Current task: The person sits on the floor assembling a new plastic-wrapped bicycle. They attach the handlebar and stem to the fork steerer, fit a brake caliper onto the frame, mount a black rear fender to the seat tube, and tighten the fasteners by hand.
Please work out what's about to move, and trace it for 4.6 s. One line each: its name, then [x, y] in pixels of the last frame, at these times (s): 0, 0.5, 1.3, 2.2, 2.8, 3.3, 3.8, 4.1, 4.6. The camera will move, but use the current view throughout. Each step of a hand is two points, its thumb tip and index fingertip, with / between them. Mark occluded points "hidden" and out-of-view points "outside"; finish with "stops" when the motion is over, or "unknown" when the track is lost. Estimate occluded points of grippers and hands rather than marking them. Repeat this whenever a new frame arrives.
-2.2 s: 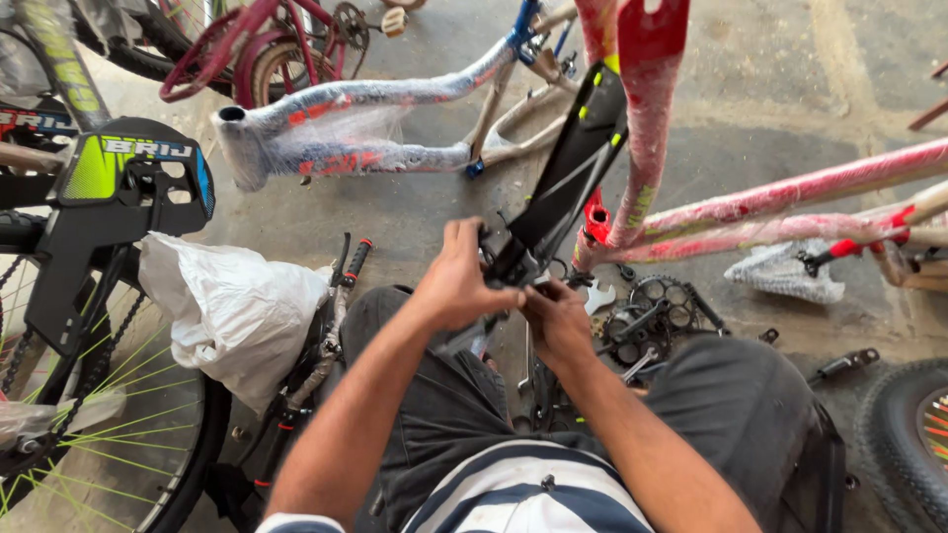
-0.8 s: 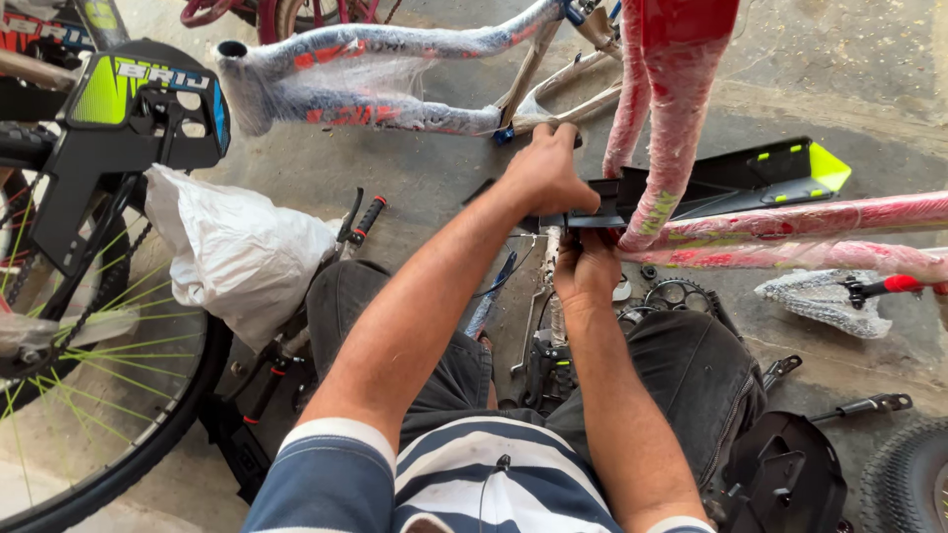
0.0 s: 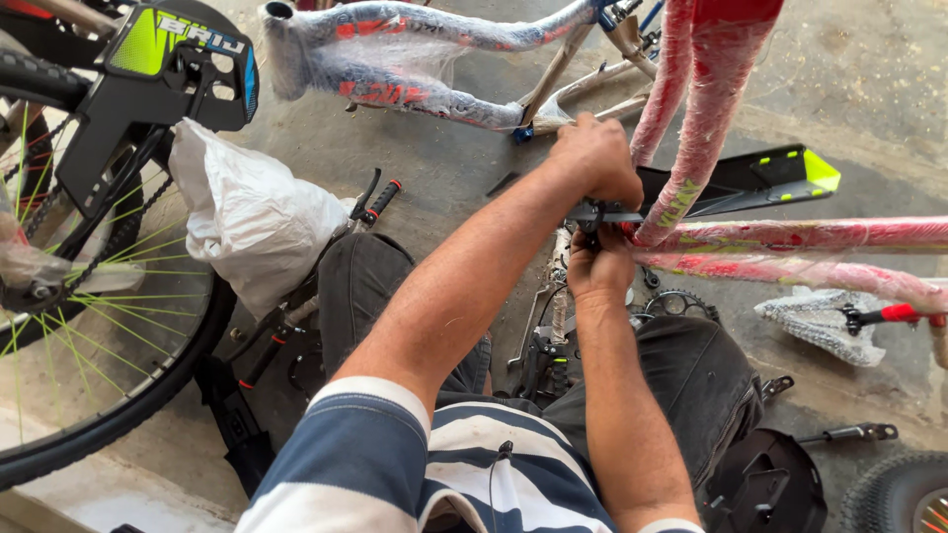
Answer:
black fender with neon yellow tip: [718, 185] [729, 183] [727, 182] [725, 206] [714, 191] [714, 171] [722, 187] stops
left hand: [632, 208]/[606, 146] [624, 206]/[588, 141] [641, 203]/[605, 142] [648, 214]/[615, 137] [637, 176]/[612, 173] [639, 174]/[617, 170] stops
right hand: [604, 212]/[615, 198] [603, 208]/[614, 197] [596, 241]/[603, 224] [651, 240]/[650, 235] [635, 225]/[634, 217] [634, 214]/[631, 211] [631, 222]/[627, 213] [635, 218]/[636, 208] [635, 214]/[627, 207]

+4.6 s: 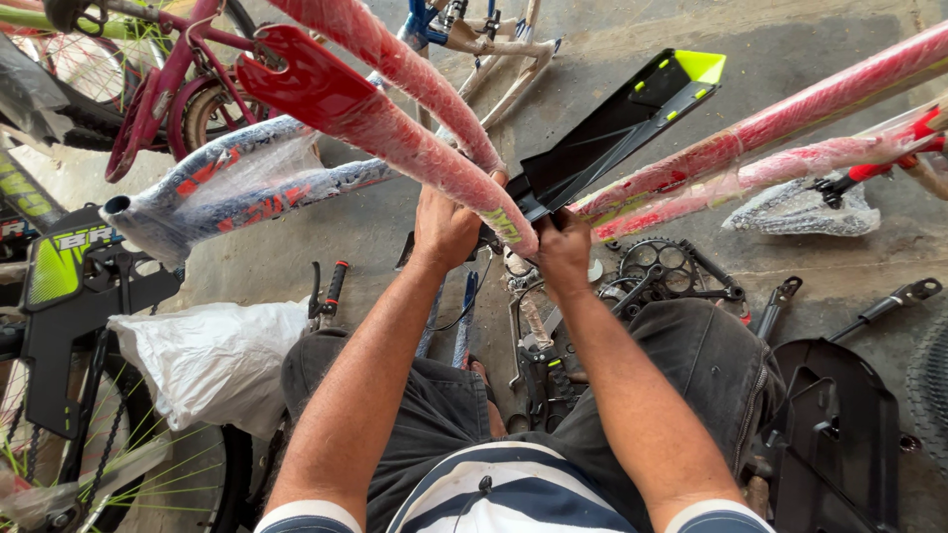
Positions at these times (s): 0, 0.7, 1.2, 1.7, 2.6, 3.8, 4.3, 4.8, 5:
left hand: [501, 182]/[487, 177] [495, 183]/[493, 180] [490, 180]/[488, 180] [493, 177]/[491, 178] [483, 175]/[481, 178] stops
right hand: [535, 207]/[528, 202] [531, 208]/[527, 198] [561, 222]/[561, 213] [553, 213]/[553, 202] [535, 204]/[533, 204] [540, 210]/[532, 204] [539, 210]/[532, 201] [556, 211]/[566, 191] [561, 209]/[568, 192]

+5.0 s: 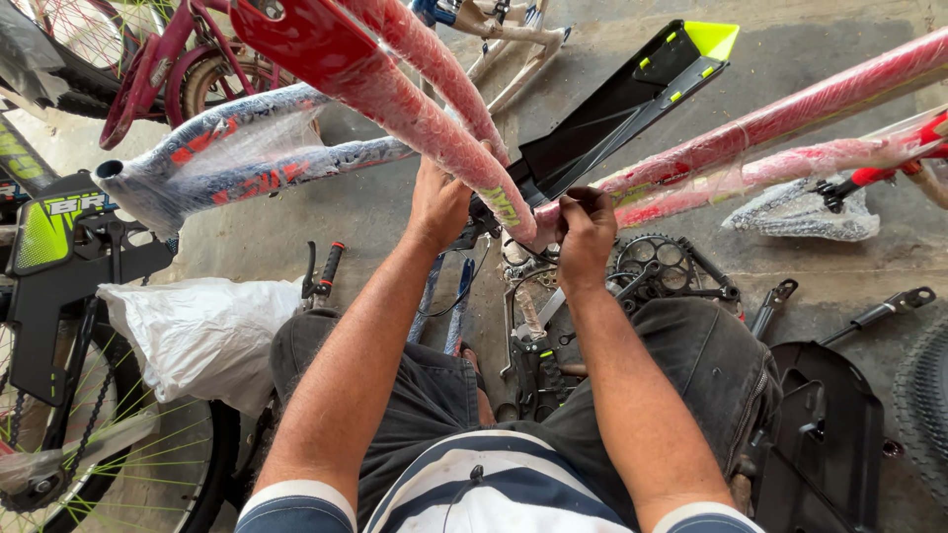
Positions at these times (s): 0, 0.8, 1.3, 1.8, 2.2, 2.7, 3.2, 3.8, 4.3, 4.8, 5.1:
black fender with neon yellow tip: [600, 124] [604, 124] [586, 127] [595, 144] [599, 136] [600, 145] [600, 139] [576, 158] [571, 173] [604, 126] [609, 137]
black brake caliper: [481, 219] [485, 211] [495, 202] [500, 203] [502, 196] [493, 188] [489, 186] [495, 210] [485, 211] [473, 224] [468, 227]
left hand: [483, 157]/[489, 157] [488, 155]/[470, 117] [497, 156]/[471, 125] [501, 155]/[475, 128] [507, 161]/[481, 134] [509, 173]/[498, 137] [502, 169]/[482, 136] [502, 173]/[480, 135] [483, 174]/[483, 160] [492, 225]/[466, 175] [497, 202]/[489, 174]
right hand: [561, 198]/[569, 181] [540, 192]/[541, 177] [542, 185]/[540, 191] [544, 264]/[557, 265] [478, 242]/[490, 238] [464, 271]/[472, 268] [456, 258]/[480, 229] [548, 203]/[544, 194] [543, 210]/[544, 197] [536, 204]/[531, 182] [532, 202]/[531, 183]

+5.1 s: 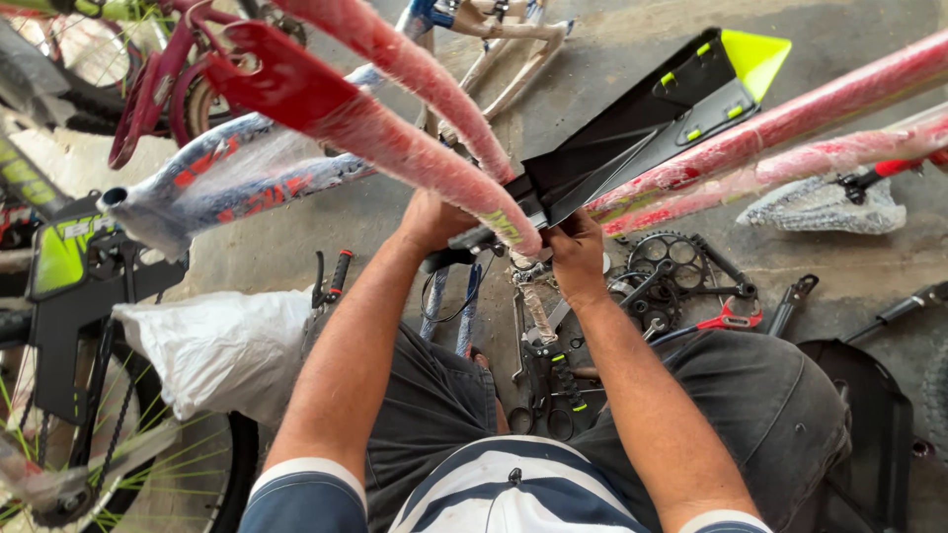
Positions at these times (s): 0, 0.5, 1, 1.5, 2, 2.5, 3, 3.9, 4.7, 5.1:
black fender with neon yellow tip: [615, 141] [560, 191] [537, 210] [619, 174] [602, 144] [599, 140] [625, 132] [630, 138] [640, 139] [647, 134]
red plastic-wrapped bicycle frame with fork: [711, 166] [633, 216] [596, 232] [671, 202] [668, 186] [708, 166] [761, 140] [758, 153] stops
black brake caliper: [474, 237] [443, 209] [415, 259] [441, 261] [441, 242] [456, 230] [470, 227] [486, 194] stops
small silver wrench: hidden hidden hidden hidden [601, 354] [604, 324] [607, 292] [601, 249] [593, 238] [633, 297]
left hand: [502, 211]/[493, 182] [462, 208]/[459, 191] [446, 199]/[443, 181] [464, 197]/[463, 178] [479, 203]/[485, 183] [487, 198]/[498, 174] [510, 198]/[513, 171] [514, 215]/[512, 186] stops
right hand: [538, 210]/[536, 191] [632, 273]/[638, 269] [603, 394]/[599, 389] [573, 394]/[581, 391] [599, 353]/[577, 349] [563, 229]/[561, 208] [552, 227]/[553, 239] [591, 251]/[604, 233] [578, 228]/[580, 223] [572, 228]/[568, 236]

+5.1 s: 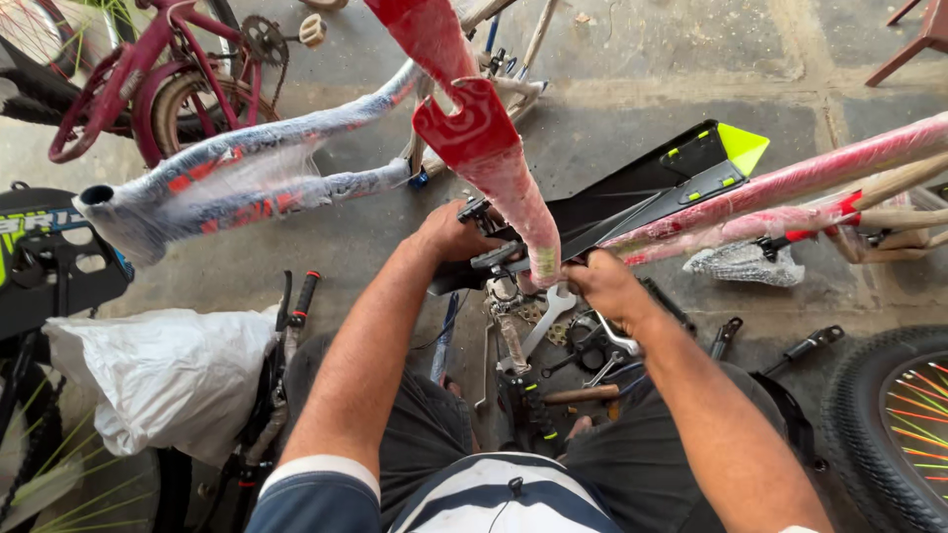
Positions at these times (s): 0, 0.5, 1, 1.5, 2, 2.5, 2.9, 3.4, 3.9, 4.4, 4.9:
black fender with neon yellow tip: [630, 192] [625, 190] [615, 195] [614, 197] [624, 201] [626, 200] [621, 198] [619, 196] [593, 203] [610, 209] [611, 202]
red plastic-wrapped bicycle frame with fork: [711, 219] [713, 217] [710, 220] [709, 219] [703, 221] [707, 219] [708, 219] [705, 216] [691, 219] stops
black brake caliper: [489, 234] [490, 234] [488, 234] [486, 234] [495, 236] [499, 236] [499, 235] [495, 234] [490, 251] [495, 268] [501, 265]
small silver wrench: [610, 332] [608, 332] [578, 271] [579, 267] [575, 269] [578, 268] [575, 270] [570, 273] [585, 273] [591, 289] [566, 302]
left hand: [513, 252]/[507, 224] [509, 253]/[506, 225] [512, 255]/[510, 229] [517, 255]/[512, 229] [514, 253]/[505, 223] [517, 255]/[496, 225] [518, 255]/[506, 222] [515, 255]/[499, 223] [521, 325]/[491, 281] [509, 287]/[484, 253] [547, 303]/[531, 260]
right hand: [559, 267]/[554, 273] [562, 268]/[557, 273] [567, 266]/[563, 257] [571, 265]/[564, 261] [570, 266]/[565, 261] [563, 268]/[563, 267] [567, 268]/[567, 264] [565, 265]/[566, 263] [584, 282]/[585, 261] [592, 298]/[592, 280] [567, 305]/[567, 284]

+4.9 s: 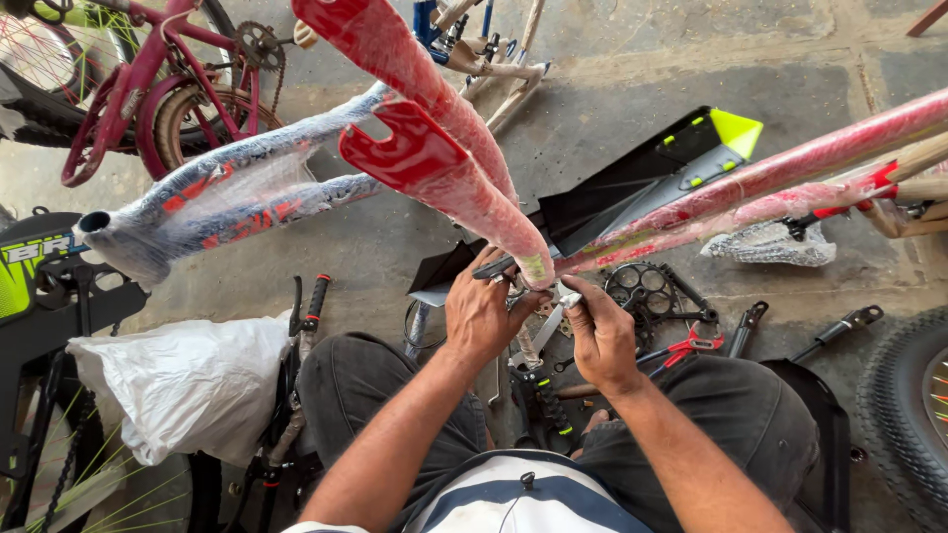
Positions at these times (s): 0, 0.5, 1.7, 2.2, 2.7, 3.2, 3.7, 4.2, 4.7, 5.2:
black fender with neon yellow tip: [615, 190] [608, 125] [605, 62] [596, 58] [599, 57] [597, 58] [600, 57] [597, 60] [563, 113] [575, 86]
red plastic-wrapped bicycle frame with fork: [704, 210] [683, 158] [679, 105] [690, 92] [686, 93] [681, 94] [680, 100] [679, 103] [639, 145] [644, 139]
black brake caliper: [496, 266] [495, 177] [478, 98] [478, 92] [476, 92] [475, 94] [475, 96] [475, 97] stops
small silver wrench: [569, 299] [543, 376] [584, 243] [581, 212] [554, 135] [570, 178] [554, 132] [595, 218] [635, 301] [551, 311]
left hand: [548, 302]/[529, 258] [536, 223]/[511, 198] [512, 162]/[508, 136] [513, 156]/[508, 127] [514, 157]/[510, 128] [514, 158]/[509, 129] [513, 161]/[510, 129] [512, 161]/[506, 134] [512, 163]/[505, 132] [511, 171]/[505, 145]
right hand: [570, 302]/[569, 280] [524, 377]/[546, 363] [592, 256]/[593, 230] [568, 164]/[571, 135] [562, 152]/[569, 131] [558, 145]/[554, 134] [564, 156]/[562, 128] [563, 152]/[559, 121] [598, 218]/[603, 213] [548, 317]/[558, 310]

